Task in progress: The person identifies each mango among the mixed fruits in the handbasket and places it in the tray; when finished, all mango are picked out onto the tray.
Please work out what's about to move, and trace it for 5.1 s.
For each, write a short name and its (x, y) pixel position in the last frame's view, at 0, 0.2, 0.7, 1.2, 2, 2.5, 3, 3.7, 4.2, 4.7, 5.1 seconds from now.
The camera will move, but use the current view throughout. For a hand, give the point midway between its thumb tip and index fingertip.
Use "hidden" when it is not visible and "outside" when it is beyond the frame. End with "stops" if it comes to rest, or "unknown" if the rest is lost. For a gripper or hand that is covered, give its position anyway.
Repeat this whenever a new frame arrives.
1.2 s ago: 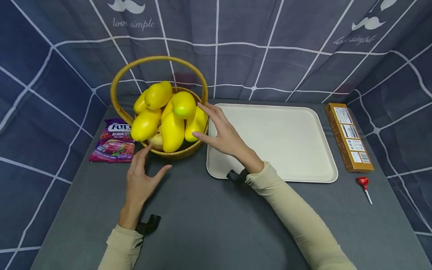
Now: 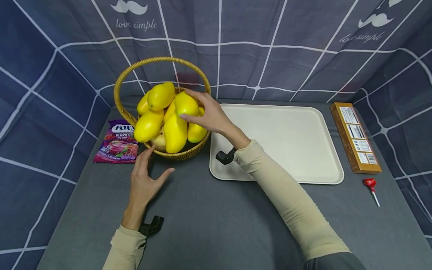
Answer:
yellow mango: (186, 105) (187, 105) (195, 107) (214, 110) (230, 118) stops
right hand: (181, 102) (181, 104) (190, 109) (209, 116) (226, 121) (227, 122) (227, 122) (227, 121) (204, 124) (193, 128) (193, 127)

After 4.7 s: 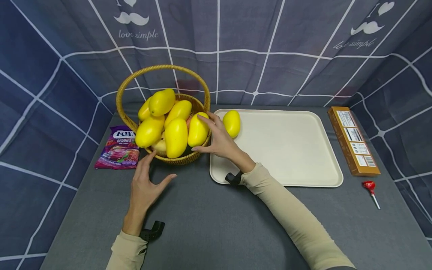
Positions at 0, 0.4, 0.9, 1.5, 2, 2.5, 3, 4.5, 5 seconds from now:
yellow mango: (198, 130) (198, 130) (199, 129) (207, 132) (225, 144) (231, 156) stops
right hand: (193, 132) (193, 132) (194, 132) (204, 135) (221, 148) (226, 159) (227, 160) (188, 145) (170, 142)

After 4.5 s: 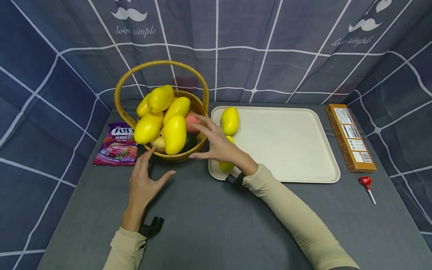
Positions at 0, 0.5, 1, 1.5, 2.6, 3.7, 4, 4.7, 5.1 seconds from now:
yellow mango: (175, 134) (174, 134) (174, 134) (185, 131) (245, 135) (254, 150) (254, 149) (239, 135) (239, 135)
left hand: (161, 162) (160, 161) (156, 159) (155, 155) stops
right hand: (187, 141) (169, 138) (168, 138) (180, 135) (241, 138) (250, 152) (250, 151) (244, 144) (208, 131)

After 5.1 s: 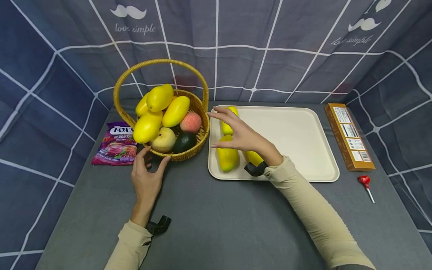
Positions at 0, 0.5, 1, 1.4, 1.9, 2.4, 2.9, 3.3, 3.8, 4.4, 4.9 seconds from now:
yellow mango: (160, 97) (160, 97) (159, 98) (158, 99) (159, 99) (168, 106) (184, 110) (204, 115) (244, 109) (250, 117) (249, 118)
right hand: (208, 130) (169, 114) (151, 93) (147, 93) (149, 97) (160, 107) (178, 114) (201, 120) (242, 113) (248, 118) (248, 119)

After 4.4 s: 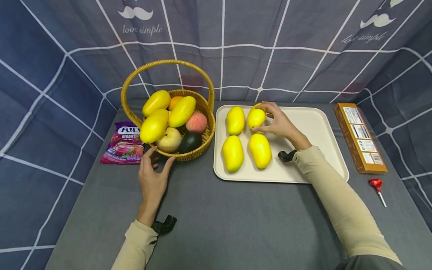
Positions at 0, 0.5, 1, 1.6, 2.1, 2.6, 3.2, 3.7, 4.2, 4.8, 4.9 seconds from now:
yellow mango: (155, 126) (155, 126) (155, 126) (155, 126) (155, 126) (155, 126) (151, 129) (152, 130) (167, 127) (201, 126) (206, 125)
right hand: (254, 118) (254, 119) (257, 119) (255, 118) (206, 131) (162, 134) (138, 130) (140, 134) (157, 131) (193, 131) (198, 130)

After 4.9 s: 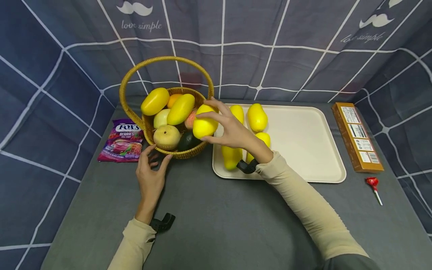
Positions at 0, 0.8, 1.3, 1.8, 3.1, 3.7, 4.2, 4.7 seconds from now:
yellow mango: (205, 122) (269, 115) (279, 120) (275, 123) (279, 122) stops
right hand: (198, 128) (265, 118) (276, 122) (273, 123) (211, 120) (179, 113) (171, 112) (175, 110)

